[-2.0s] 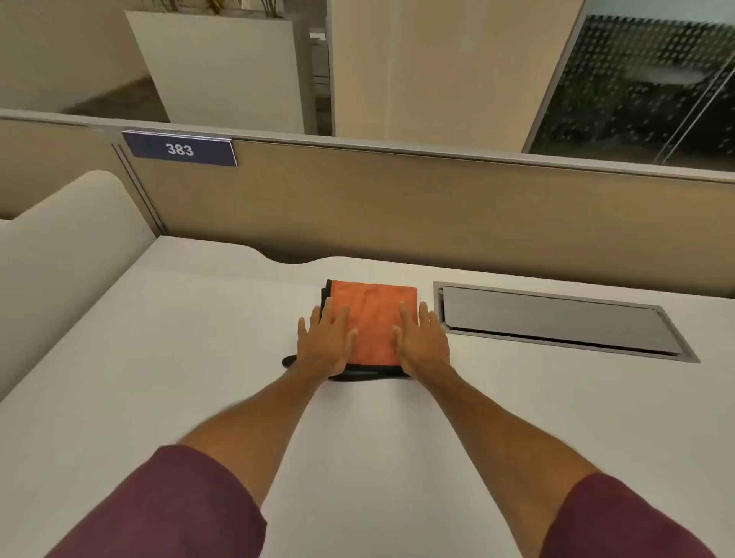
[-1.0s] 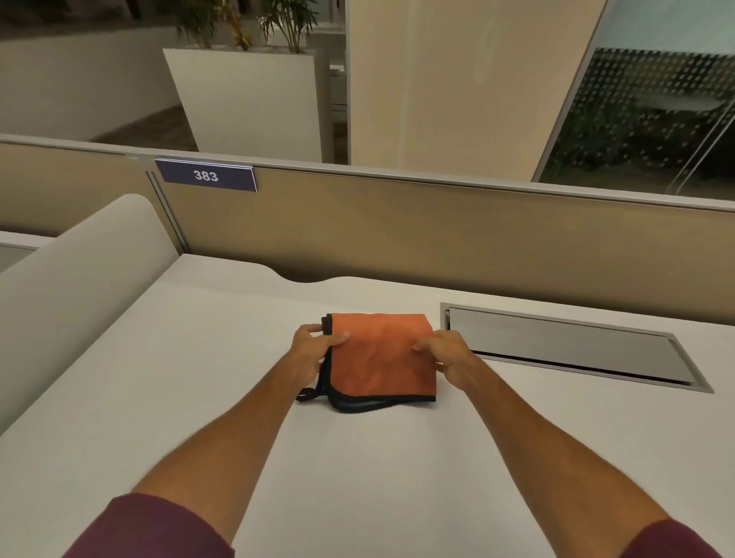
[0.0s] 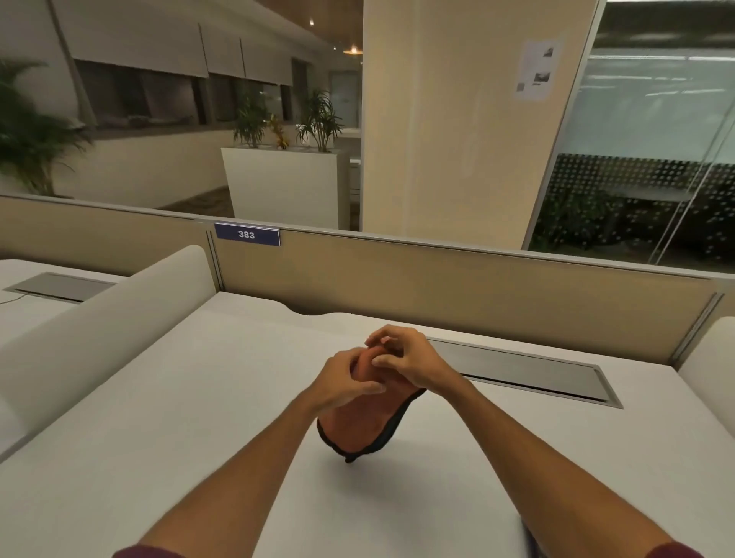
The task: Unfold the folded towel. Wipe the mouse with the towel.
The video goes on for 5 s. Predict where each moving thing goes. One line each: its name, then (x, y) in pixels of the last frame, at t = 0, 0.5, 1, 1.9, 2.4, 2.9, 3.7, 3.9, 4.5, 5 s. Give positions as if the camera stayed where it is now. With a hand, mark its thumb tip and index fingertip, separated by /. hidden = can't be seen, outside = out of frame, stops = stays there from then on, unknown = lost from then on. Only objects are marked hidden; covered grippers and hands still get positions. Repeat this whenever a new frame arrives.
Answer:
orange towel with black trim: (365, 408) (387, 401) (423, 409) outside outside outside outside outside outside outside
left hand: (387, 387)/(382, 361) (387, 370)/(389, 352) (430, 352)/(436, 351) outside/(534, 490) outside/(537, 494) outside/(535, 496) stops
right hand: (374, 360)/(368, 345) (387, 365)/(403, 333) (391, 398)/(428, 338) (579, 509)/(583, 473) (572, 520)/(580, 495) (565, 510)/(560, 501) (556, 493)/(556, 502) (552, 499)/(556, 513) (550, 496)/(553, 501) (548, 495)/(556, 505)

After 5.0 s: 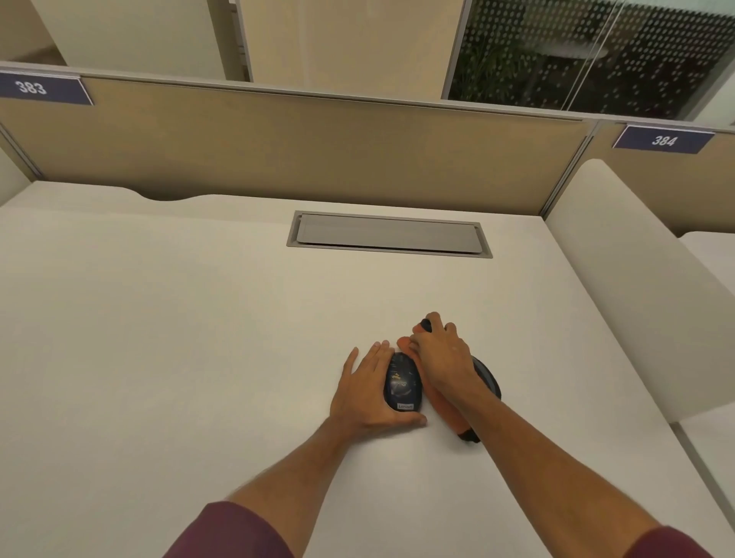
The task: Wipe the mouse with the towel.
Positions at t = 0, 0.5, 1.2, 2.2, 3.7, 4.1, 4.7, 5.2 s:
orange towel with black trim: (446, 394) (458, 422) (466, 417) (468, 416) hidden hidden (457, 368) (458, 376)
right hand: (406, 340)/(415, 346) (418, 379)/(419, 368) (426, 409)/(414, 380) (435, 432)/(417, 406) unknown

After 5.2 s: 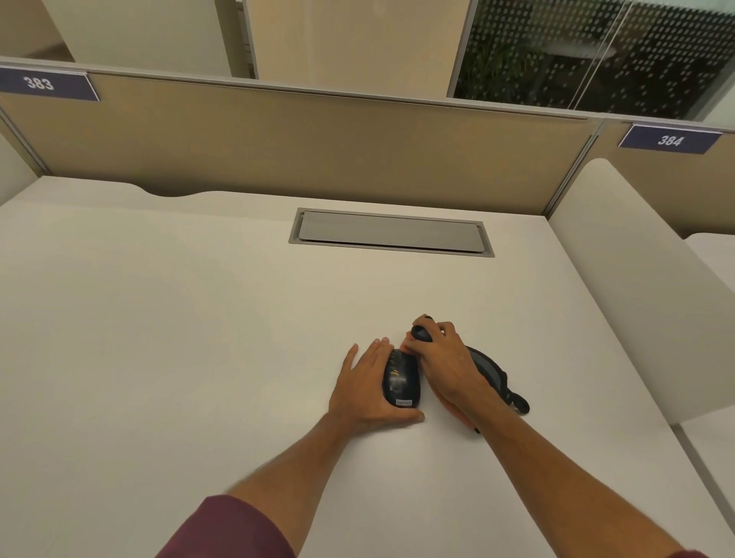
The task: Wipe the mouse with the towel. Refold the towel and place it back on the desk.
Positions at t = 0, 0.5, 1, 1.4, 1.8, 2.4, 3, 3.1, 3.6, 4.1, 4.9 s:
orange towel with black trim: (457, 374) (468, 385) (469, 394) (453, 395) (445, 391) (460, 401) (460, 407) (461, 404) (456, 408) (454, 404) (450, 378)
left hand: (426, 413)/(394, 342) (427, 414)/(395, 343) (426, 411)/(397, 345) (426, 413)/(394, 342) (426, 413)/(393, 342) (427, 414)/(395, 343) (426, 412)/(397, 344) (426, 411)/(396, 346) (425, 409)/(398, 345) (427, 410)/(397, 344) (408, 358)/(383, 324)
right hand: (412, 351)/(403, 345) (426, 371)/(415, 361) (429, 398)/(417, 384) (414, 351)/(411, 344) (427, 338)/(422, 328) (422, 360)/(413, 349) (424, 418)/(407, 402) (425, 408)/(412, 390) (416, 406)/(405, 385) (418, 383)/(408, 369) (447, 321)/(447, 306)

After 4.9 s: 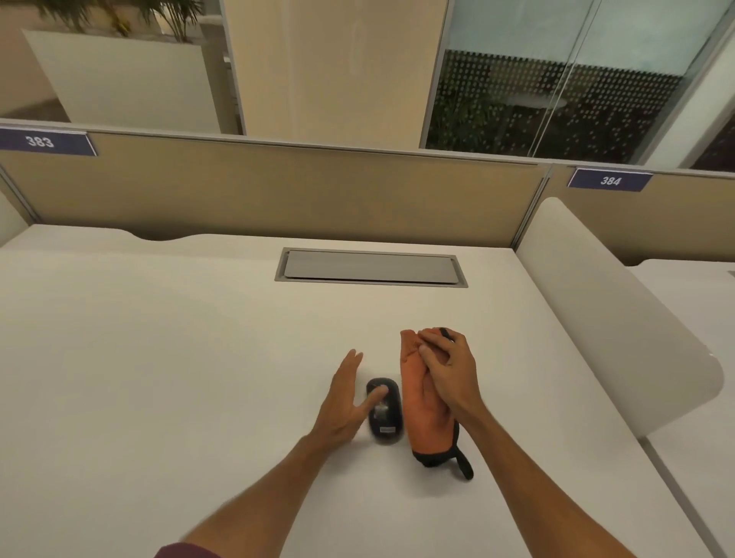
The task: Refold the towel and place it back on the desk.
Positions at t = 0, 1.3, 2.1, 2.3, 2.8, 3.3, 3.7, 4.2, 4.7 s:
orange towel with black trim: (427, 400) (314, 358) (331, 374) (330, 386) (339, 427) (345, 440) (343, 418) (344, 409) (345, 412)
left hand: (387, 383)/(364, 353) (305, 304)/(312, 303) (341, 323)/(314, 284) (335, 340)/(321, 301) (363, 386)/(355, 348) (374, 407)/(375, 368) (365, 379)/(370, 360) (372, 373)/(379, 358) (368, 373)/(372, 357)
right hand: (422, 346)/(422, 332) (301, 330)/(301, 307) (333, 321)/(317, 322) (358, 324)/(328, 334) (376, 434)/(390, 363) (375, 439)/(386, 368) stops

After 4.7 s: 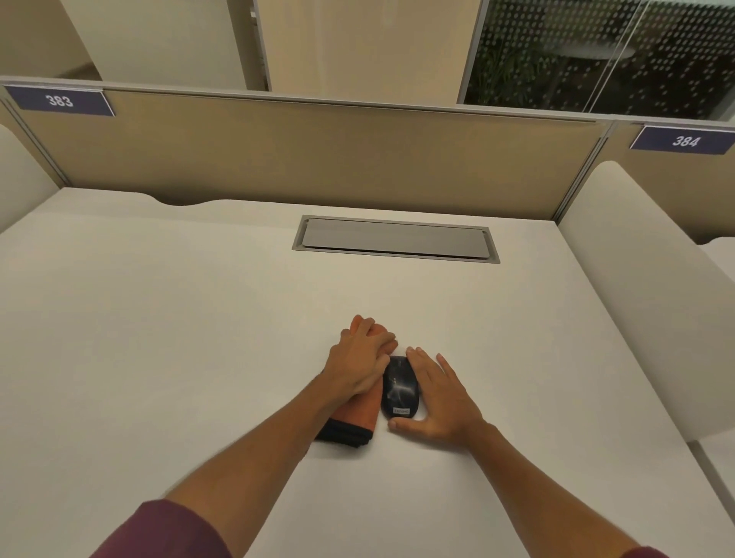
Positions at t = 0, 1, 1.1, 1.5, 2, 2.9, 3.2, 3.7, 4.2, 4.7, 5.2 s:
orange towel with black trim: (358, 391) (347, 434) (341, 434) (353, 423) (346, 425) (345, 434) (336, 428) (343, 425) (349, 418) (354, 393) (349, 382)
left hand: (383, 353)/(390, 336) (374, 408)/(397, 377) (369, 408)/(394, 376) (383, 399)/(404, 370) (378, 402)/(402, 368) (386, 420)/(409, 398) (382, 422)/(402, 410) (379, 407)/(404, 382) (370, 382)/(378, 348) (378, 357)/(387, 341) (378, 348)/(384, 342)

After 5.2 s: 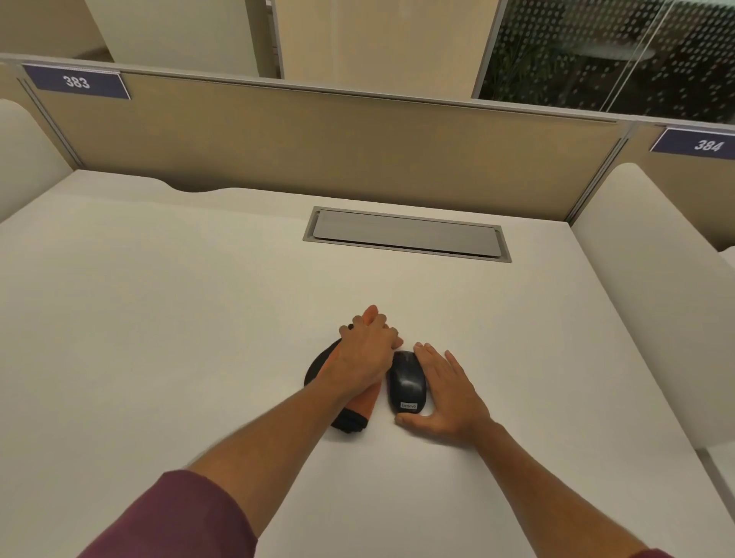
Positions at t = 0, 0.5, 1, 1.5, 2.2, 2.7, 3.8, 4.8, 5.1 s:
orange towel with black trim: (357, 374) (357, 394) (354, 432) (385, 405) (374, 396) (378, 404) (367, 443) (324, 396) (324, 361)
left hand: (388, 342)/(393, 336) (379, 350)/(385, 337) (381, 404)/(394, 374) (399, 362)/(405, 341) (390, 351)/(393, 332) (402, 361)/(407, 354) (393, 430)/(412, 403) (314, 357)/(316, 315) (317, 310)/(314, 266)
right hand: (395, 415)/(414, 347) (395, 415)/(414, 347) (394, 414)/(414, 348) (394, 414)/(411, 348) (393, 413)/(413, 347) (395, 413)/(412, 347) (393, 419)/(412, 347) (419, 374)/(447, 331) (399, 297)/(407, 275)

